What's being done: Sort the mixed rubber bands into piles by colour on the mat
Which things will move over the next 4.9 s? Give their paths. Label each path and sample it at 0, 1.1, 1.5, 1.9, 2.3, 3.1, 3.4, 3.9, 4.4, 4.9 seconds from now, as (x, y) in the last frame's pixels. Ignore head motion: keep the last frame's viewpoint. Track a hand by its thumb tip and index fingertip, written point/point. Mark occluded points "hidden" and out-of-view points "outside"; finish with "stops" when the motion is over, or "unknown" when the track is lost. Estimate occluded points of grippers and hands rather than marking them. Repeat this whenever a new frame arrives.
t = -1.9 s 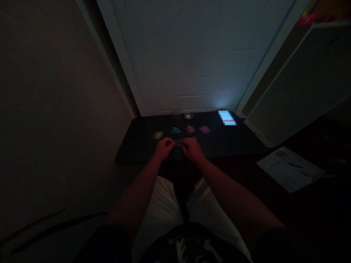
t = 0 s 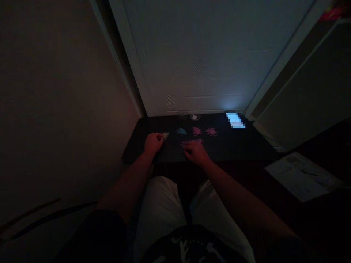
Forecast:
left hand: (163, 138)/(163, 138) (181, 152)/(181, 151) (184, 148)/(183, 147) (183, 148)/(183, 147) (183, 148)/(182, 148) (180, 152)/(180, 152) (180, 152)/(181, 151) (183, 148)/(185, 147) stops
right hand: (185, 152)/(185, 153) (187, 146)/(186, 148) (187, 147)/(186, 148) (191, 145)/(187, 144) (184, 152)/(184, 144) (183, 153)/(182, 153) (184, 152)/(183, 153) (185, 150)/(183, 149) stops

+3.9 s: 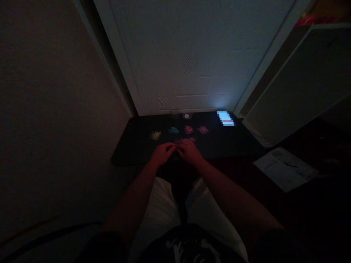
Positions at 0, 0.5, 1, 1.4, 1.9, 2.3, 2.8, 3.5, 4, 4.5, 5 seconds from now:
left hand: (175, 148)/(177, 146) (175, 150)/(176, 145) (175, 148)/(176, 147) (174, 147)/(175, 146) (175, 148)/(176, 148) (175, 148)/(176, 147) (174, 148)/(175, 146) (175, 148)/(173, 154) (174, 148)/(174, 152) (173, 147)/(173, 150) (171, 146)/(171, 149)

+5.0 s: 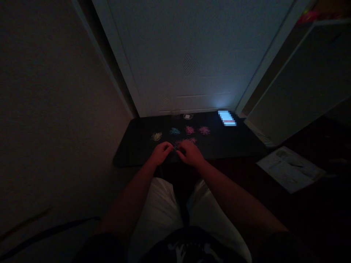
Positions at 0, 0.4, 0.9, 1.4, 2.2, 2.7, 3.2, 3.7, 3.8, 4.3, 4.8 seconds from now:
blue rubber band: (174, 148) (177, 148) (176, 149) (172, 146) (176, 129) (177, 129) hidden hidden hidden hidden hidden
left hand: (172, 147)/(172, 151) (175, 149)/(175, 152) (175, 150)/(175, 152) (171, 147)/(171, 149) (174, 131)/(174, 131) (174, 130)/(176, 128) (173, 145)/(175, 140) stops
right hand: (178, 152)/(178, 150) (179, 150)/(177, 151) (177, 152)/(178, 151) (180, 148)/(179, 150) (203, 140)/(204, 143) (204, 141)/(203, 143) (197, 145)/(197, 146) (193, 142)/(193, 144) (193, 141)/(193, 143) (191, 140)/(192, 140) (198, 142)/(196, 138)

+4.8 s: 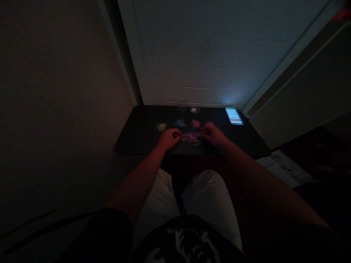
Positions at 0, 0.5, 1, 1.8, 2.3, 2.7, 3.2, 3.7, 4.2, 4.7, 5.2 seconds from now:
right hand: (202, 136)/(200, 133) (199, 140)/(197, 141) (198, 137)/(198, 140) (186, 137)/(187, 139) (187, 137)/(186, 139) (189, 136)/(188, 138) (186, 137)/(186, 139) (189, 134)/(190, 134) (187, 135)/(188, 135) (185, 136)/(186, 136) (184, 138)/(182, 137)

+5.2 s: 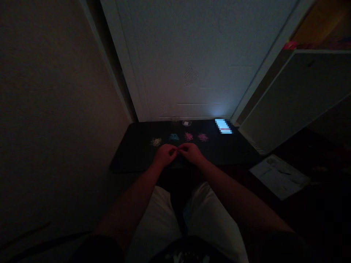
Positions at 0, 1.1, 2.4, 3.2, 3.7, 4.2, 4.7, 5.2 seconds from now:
tangled pink rubber bands: (178, 149) (182, 156) stops
left hand: (176, 152)/(178, 151) (179, 161)/(181, 158) (181, 156)/(180, 156) (177, 154)/(176, 156) (181, 156)/(181, 153) (181, 156)/(182, 156) stops
right hand: (179, 151)/(177, 150) (182, 158)/(182, 159) (185, 155)/(186, 157) (186, 155)/(187, 156) (185, 155)/(186, 157) (183, 158)/(182, 155) (185, 156)/(185, 156) (184, 157)/(185, 158)

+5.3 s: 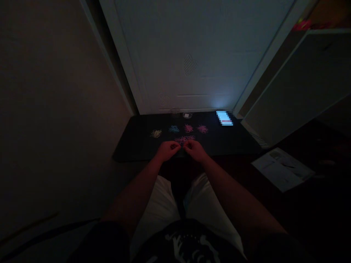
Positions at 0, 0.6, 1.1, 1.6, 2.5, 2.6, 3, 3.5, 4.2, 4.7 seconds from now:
tangled pink rubber bands: (182, 146) (182, 146) (181, 146) (181, 146) (182, 138) (184, 139) (187, 142) stops
left hand: (181, 148)/(181, 148) (180, 148)/(180, 148) (180, 147)/(180, 148) (180, 148)/(180, 148) (180, 134)/(178, 133) (186, 139)/(184, 139) (186, 143)/(185, 143) stops
right hand: (184, 148)/(185, 149) (183, 147)/(183, 149) (182, 147)/(183, 148) (183, 147)/(184, 148) (185, 145)/(186, 143) (185, 146)/(186, 141) (186, 144)/(186, 146) stops

